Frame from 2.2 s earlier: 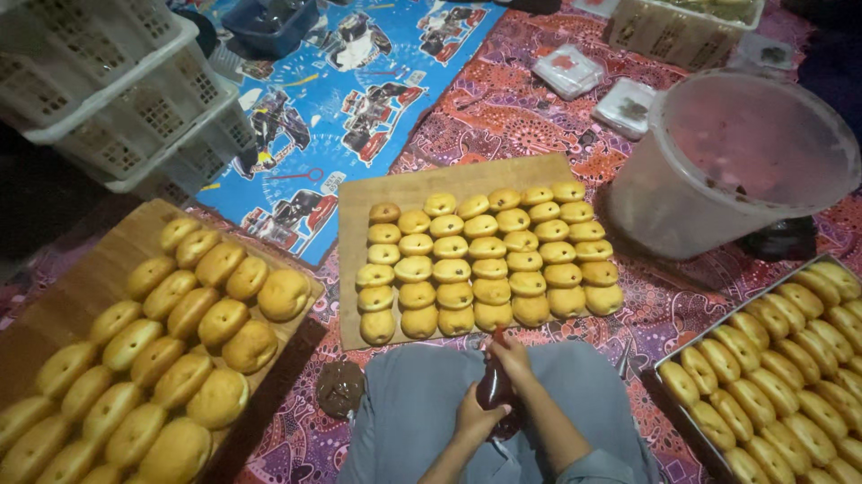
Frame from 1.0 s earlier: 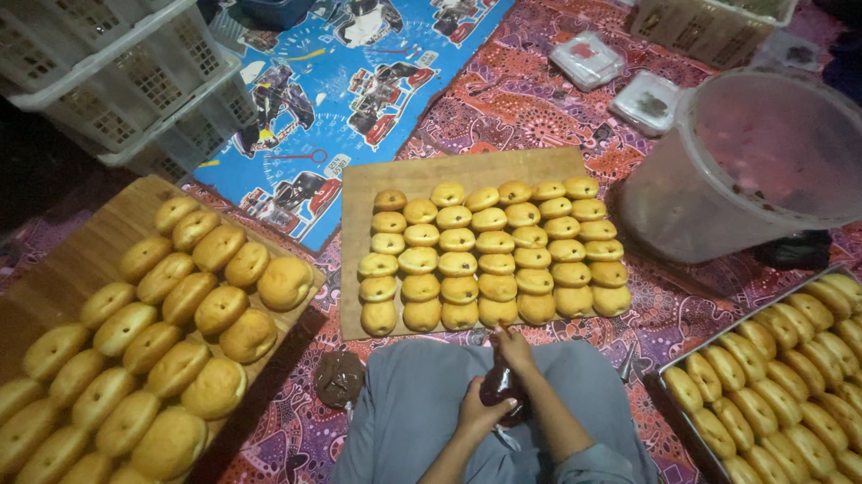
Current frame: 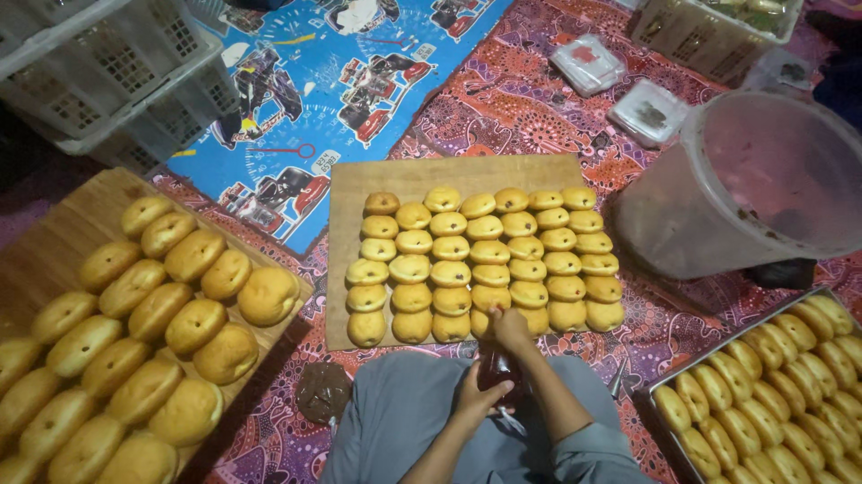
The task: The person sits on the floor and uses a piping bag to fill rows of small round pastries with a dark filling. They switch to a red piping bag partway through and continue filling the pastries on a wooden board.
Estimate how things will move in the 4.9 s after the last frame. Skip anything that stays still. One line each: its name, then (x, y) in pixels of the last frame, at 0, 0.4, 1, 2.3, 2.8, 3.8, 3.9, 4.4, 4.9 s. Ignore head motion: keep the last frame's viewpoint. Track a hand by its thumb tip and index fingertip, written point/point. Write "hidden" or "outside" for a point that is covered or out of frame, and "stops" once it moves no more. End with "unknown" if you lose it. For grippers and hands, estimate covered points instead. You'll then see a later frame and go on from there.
red piping bag: (498, 368) (508, 375) (504, 374) (507, 371) (513, 341) (514, 332) (515, 332) (510, 335) (517, 333)
left hand: (510, 385)/(498, 360) (514, 397)/(503, 368) (514, 398)/(502, 368) (517, 392)/(501, 360) (525, 361)/(503, 329) (520, 344)/(504, 319) (519, 345)/(503, 319) (514, 346)/(502, 323) (523, 350)/(507, 324)
right hand: (490, 306)/(496, 321) (493, 312)/(493, 328) (503, 327)/(505, 324) (504, 338)/(513, 323) (502, 300)/(507, 288) (500, 285)/(501, 286) (498, 284)/(498, 286) (500, 284)/(504, 295) (507, 298)/(511, 284)

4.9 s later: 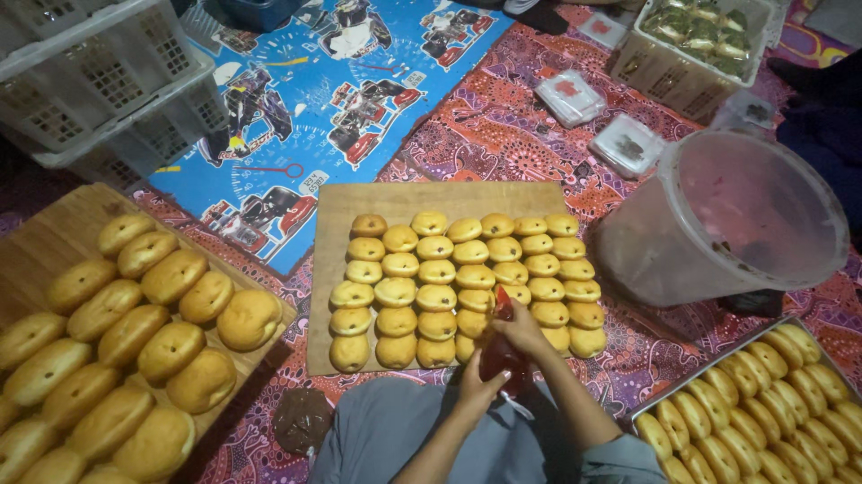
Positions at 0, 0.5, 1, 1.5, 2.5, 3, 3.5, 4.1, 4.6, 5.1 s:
red piping bag: (502, 358) (501, 361) (502, 361) (505, 355) (496, 334) (504, 337) (509, 314) (499, 302) stops
left hand: (508, 375)/(492, 348) (509, 380)/(490, 352) (507, 378)/(493, 349) (513, 372)/(496, 342) (496, 342)/(484, 319) (506, 352)/(484, 321) (517, 331)/(492, 300) (500, 310)/(488, 288) (495, 309)/(482, 289) (501, 315)/(488, 292)
right hand: (492, 323)/(497, 308) (496, 321)/(492, 318) (496, 319)/(496, 325) (499, 305)/(495, 309) (488, 283)/(495, 294) (489, 306)/(487, 301) (496, 276)/(489, 268) (484, 259)/(482, 261) (485, 257)/(485, 263) (492, 259)/(486, 265)

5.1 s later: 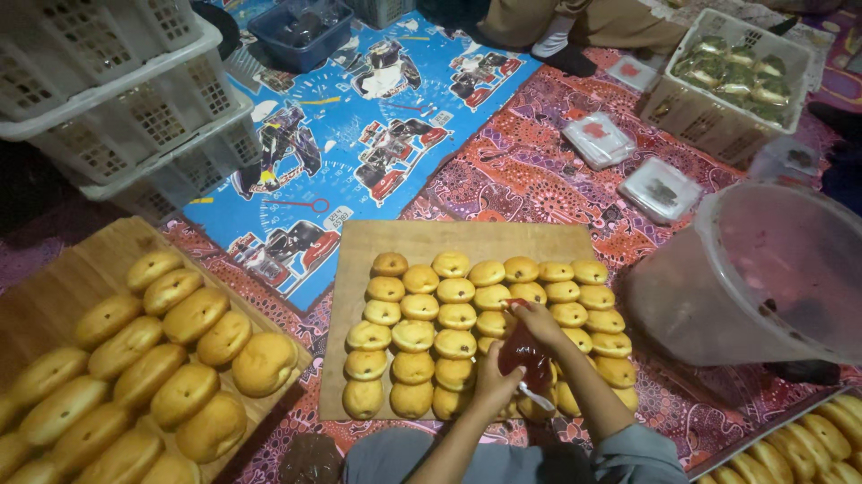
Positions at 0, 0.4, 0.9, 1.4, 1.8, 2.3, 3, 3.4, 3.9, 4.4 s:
red piping bag: (524, 355) (520, 355) (515, 356) (531, 354) (529, 337) (525, 330) (521, 326) (518, 326) (519, 326) (521, 359)
left hand: (522, 369)/(509, 343) (519, 368)/(506, 343) (514, 367)/(502, 343) (531, 376)/(514, 346) (538, 356)/(511, 325) (529, 344)/(511, 318) (524, 340)/(510, 318) (518, 339)/(503, 317) (520, 339)/(507, 316) (505, 341)/(518, 337)
right hand: (514, 306)/(507, 312) (513, 302)/(505, 306) (509, 301)/(503, 305) (524, 320)/(526, 302) (517, 295)/(514, 288) (510, 288)/(508, 285) (498, 282)/(504, 292) (501, 276)/(507, 288) (505, 277)/(506, 285) (512, 297)/(507, 310)

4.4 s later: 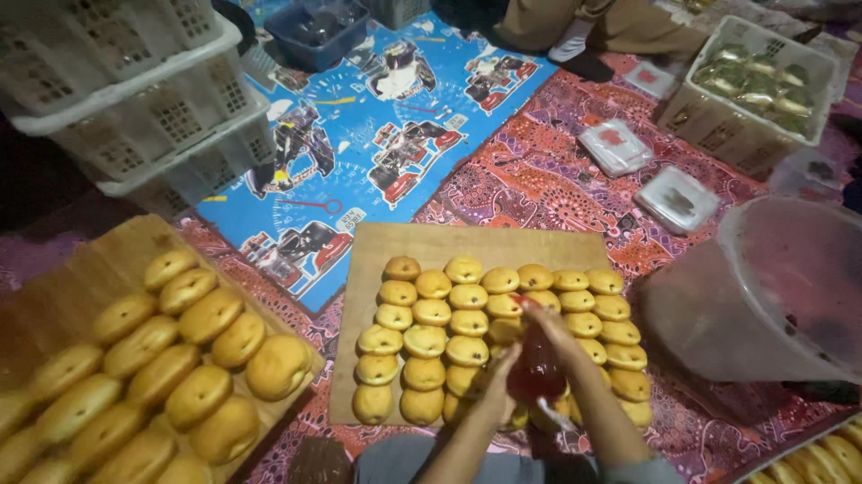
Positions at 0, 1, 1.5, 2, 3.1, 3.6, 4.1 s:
red piping bag: (535, 366) outside (436, 482) (429, 477) (439, 482) (460, 458) (458, 444)
left hand: (519, 347)/(532, 343) outside/(441, 473) outside/(444, 482) outside/(439, 481) outside/(440, 474) (459, 470)/(456, 445) (457, 447)/(470, 439)
right hand: (526, 303)/(521, 315) (420, 444)/(415, 440) (417, 427)/(415, 428) (413, 413)/(415, 405) (411, 440)/(416, 435) (435, 406)/(436, 397) (440, 382)/(451, 385)

